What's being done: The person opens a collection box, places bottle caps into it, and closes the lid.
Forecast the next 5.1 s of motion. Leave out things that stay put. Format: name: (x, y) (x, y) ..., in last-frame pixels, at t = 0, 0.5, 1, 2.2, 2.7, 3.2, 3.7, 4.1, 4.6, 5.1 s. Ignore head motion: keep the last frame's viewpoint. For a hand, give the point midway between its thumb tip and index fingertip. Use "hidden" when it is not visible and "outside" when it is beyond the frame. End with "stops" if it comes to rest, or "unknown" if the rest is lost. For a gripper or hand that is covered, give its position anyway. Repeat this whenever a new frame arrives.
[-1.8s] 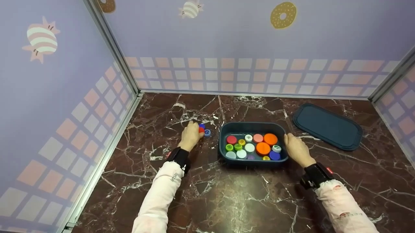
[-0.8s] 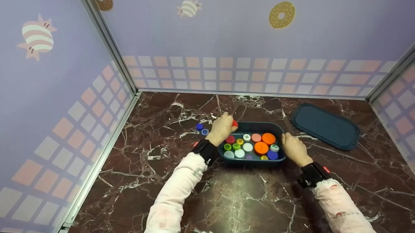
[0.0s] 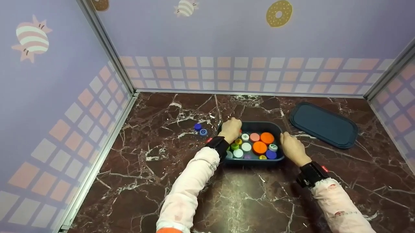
blue and white bottle cap: (204, 132) (204, 132) (204, 132) hidden hidden hidden hidden hidden (217, 121) (236, 132)
left hand: (237, 129) (238, 127) (236, 127) (207, 118) (203, 125) (202, 130) (200, 129) (203, 124) (213, 118) unknown

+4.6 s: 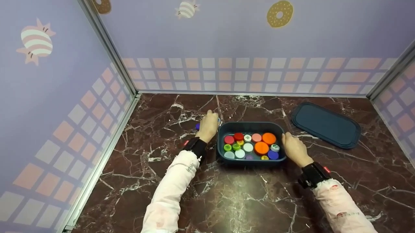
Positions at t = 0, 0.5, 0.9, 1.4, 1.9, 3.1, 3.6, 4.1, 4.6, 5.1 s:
blue and white bottle cap: (219, 122) (237, 132) (253, 142) (257, 145) (256, 151) (254, 155) stops

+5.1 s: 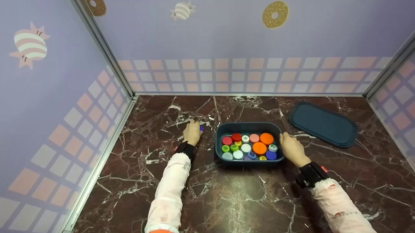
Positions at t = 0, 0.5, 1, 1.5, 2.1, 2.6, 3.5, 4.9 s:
dark blue bottle cap: (201, 129) (201, 130) (210, 118) (234, 120) (251, 134) (252, 139) stops
left hand: (198, 126) (197, 127) (208, 117) (231, 120) (247, 133) (247, 137) (245, 133) (215, 143)

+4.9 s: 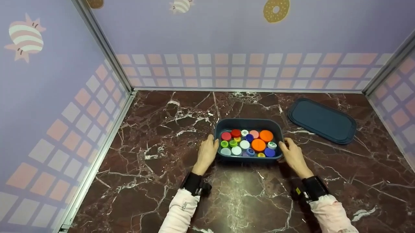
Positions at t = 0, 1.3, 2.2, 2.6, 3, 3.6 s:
right hand: (277, 138) (285, 138) (281, 145) (285, 142) (281, 143) (279, 145)

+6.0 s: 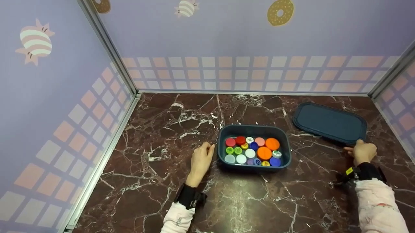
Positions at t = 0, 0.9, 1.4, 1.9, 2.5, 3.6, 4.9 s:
dark teal plastic lid: hidden (331, 114) (296, 105) (267, 109) (249, 110) (238, 103) (240, 109)
left hand: (211, 145) (209, 145) (210, 144) (225, 134) (264, 116) (266, 112) (209, 107)

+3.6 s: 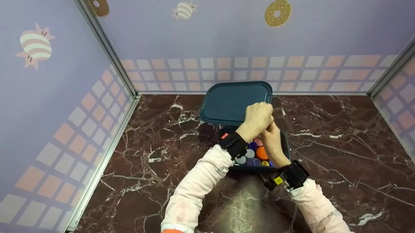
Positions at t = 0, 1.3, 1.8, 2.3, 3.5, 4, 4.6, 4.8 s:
dark teal plastic lid: (236, 104) (239, 109) (244, 119) (249, 121) (254, 138) (253, 143) stops
left hand: (264, 112) (207, 108) (209, 115) (207, 121) (204, 126) (206, 127) stops
right hand: (255, 119) (278, 114) (275, 114) (281, 114) (283, 127) (284, 135) (286, 139) (288, 136)

